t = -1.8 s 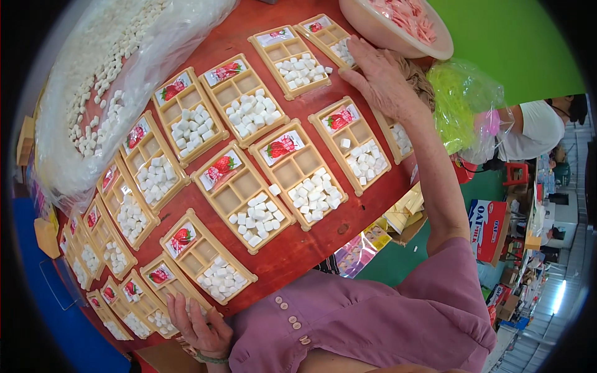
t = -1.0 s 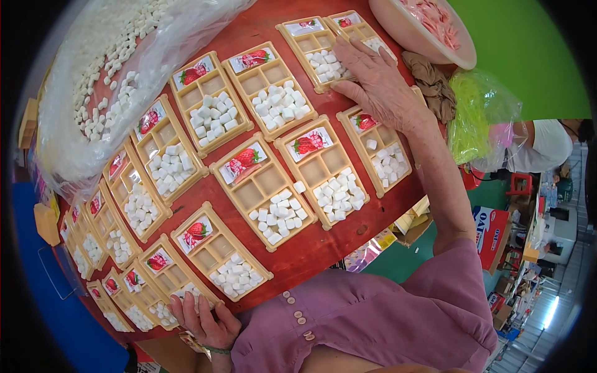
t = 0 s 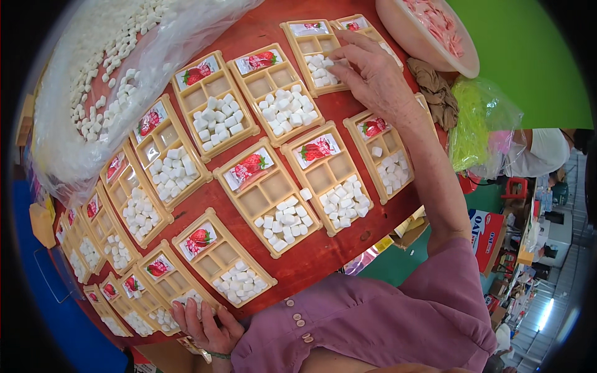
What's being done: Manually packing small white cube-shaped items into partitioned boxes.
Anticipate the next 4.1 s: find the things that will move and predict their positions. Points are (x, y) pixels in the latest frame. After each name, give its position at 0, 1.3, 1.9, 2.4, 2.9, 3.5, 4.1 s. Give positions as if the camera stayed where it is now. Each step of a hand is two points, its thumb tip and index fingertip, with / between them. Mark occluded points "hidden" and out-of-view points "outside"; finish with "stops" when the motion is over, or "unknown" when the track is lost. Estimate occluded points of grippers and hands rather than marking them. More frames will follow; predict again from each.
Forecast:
small white cube: hidden hidden (326, 107) (346, 69) (330, 58) hidden hidden
right hand: (335, 68)/(335, 54) (335, 54)/(329, 43) (337, 90)/(330, 80) (348, 74)/(349, 67) (337, 59)/(335, 53) (349, 69)/(326, 54) (350, 76)/(318, 56)

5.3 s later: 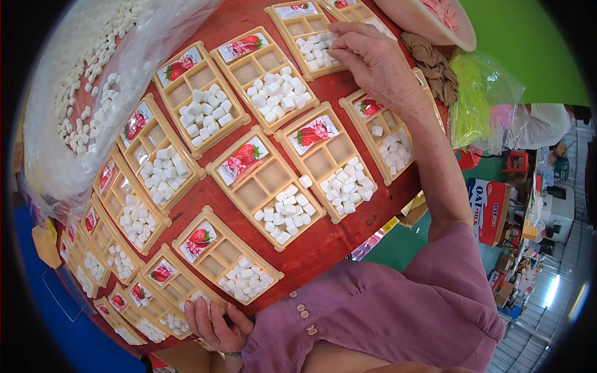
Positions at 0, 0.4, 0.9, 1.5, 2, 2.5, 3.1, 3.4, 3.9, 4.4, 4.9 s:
small white cube: (330, 44) (336, 34) (356, 50) (342, 46) (334, 45) (425, 82) (325, 45) (322, 48) hidden hidden hidden
left hand: (223, 307)/(208, 302) (224, 306)/(207, 303) (222, 307)/(205, 303) (221, 306)/(205, 301) (219, 307)/(202, 301) (215, 304)/(198, 299) (208, 299)/(191, 293) (212, 298)/(194, 293) (225, 299)/(206, 295) (233, 304)/(214, 299) (236, 305)/(218, 300)
right hand: (336, 52)/(337, 45) (342, 44)/(336, 35) (357, 50)/(352, 40) (348, 47)/(346, 39) (353, 51)/(351, 49) (426, 84)/(423, 71) (330, 45)/(330, 40) (327, 46)/(327, 41) (332, 52)/(333, 47) (293, 71)/(291, 65) (283, 121)/(277, 79)

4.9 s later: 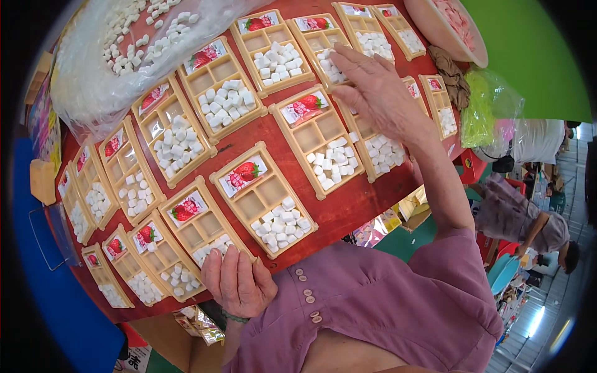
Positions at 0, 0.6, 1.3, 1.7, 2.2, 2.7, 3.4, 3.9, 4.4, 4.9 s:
left hand: (256, 263)/(240, 252) (256, 263)/(242, 252) (256, 262)/(244, 250) (255, 261)/(244, 251) (259, 257)/(250, 246) (263, 261)/(256, 249) stops
right hand: (338, 88)/(336, 56) (315, 106)/(323, 53) (337, 112)/(350, 62) (326, 109)/(337, 55) (320, 110)/(332, 49) (293, 96)/(290, 47) (316, 84)/(305, 50) (320, 92)/(311, 62) (323, 89)/(313, 62) (314, 102)/(303, 70)

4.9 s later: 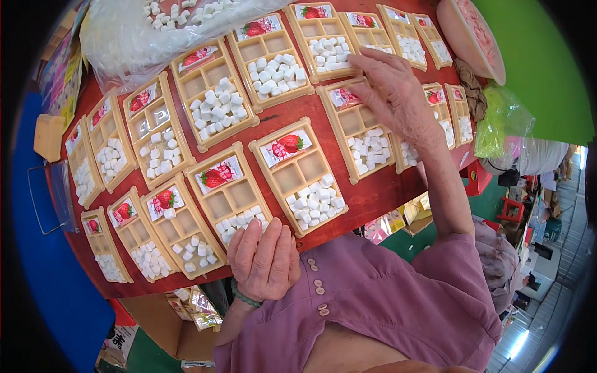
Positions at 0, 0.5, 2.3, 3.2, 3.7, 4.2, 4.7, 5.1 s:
right hand: (355, 91)/(350, 59) (333, 45)/(326, 29) (340, 45)/(337, 39) (352, 66)/(326, 45) (325, 97)/(321, 46) (336, 18)/outside outside outside

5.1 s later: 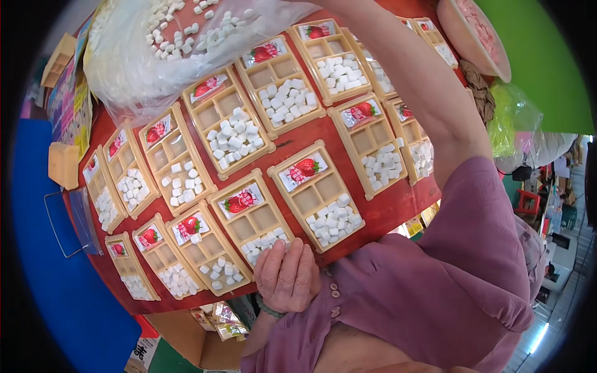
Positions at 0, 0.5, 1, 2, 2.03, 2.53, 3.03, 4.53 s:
small white cube: hidden (334, 76) (332, 80) (340, 64) (340, 62) (329, 64) (327, 81) hidden
right hand: outside (339, 79)/(337, 74) (340, 79)/(346, 75) (346, 77)/(341, 71) (345, 72)/(340, 67) (337, 64)/(333, 62) (334, 79)/(333, 74) (340, 80)/(327, 55)

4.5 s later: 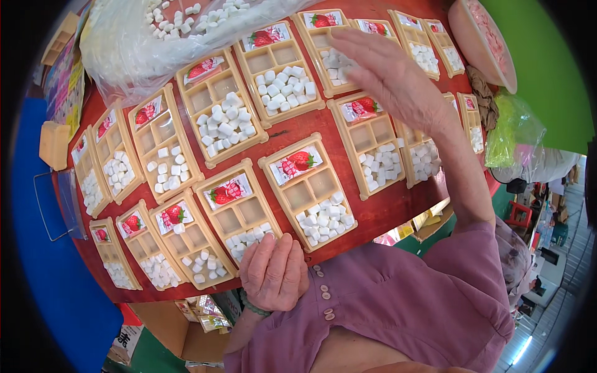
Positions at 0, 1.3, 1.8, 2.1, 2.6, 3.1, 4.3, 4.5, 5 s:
left hand: (293, 255)/(293, 243) (288, 275)/(287, 266) (227, 269)/(218, 260) (230, 266)/(214, 249) (291, 145)/(273, 91) (301, 152)/(277, 96) (301, 160)/(281, 99) (300, 161)/(282, 99) (306, 164)/(296, 102)
right hand: (350, 72)/(337, 45) (330, 122)/(327, 54) (302, 142)/(298, 71) (297, 144)/(291, 73) (293, 141)/(293, 74) (298, 135)/(296, 76) (300, 149)/(302, 78) (302, 150)/(305, 80) (299, 136)/(299, 71)

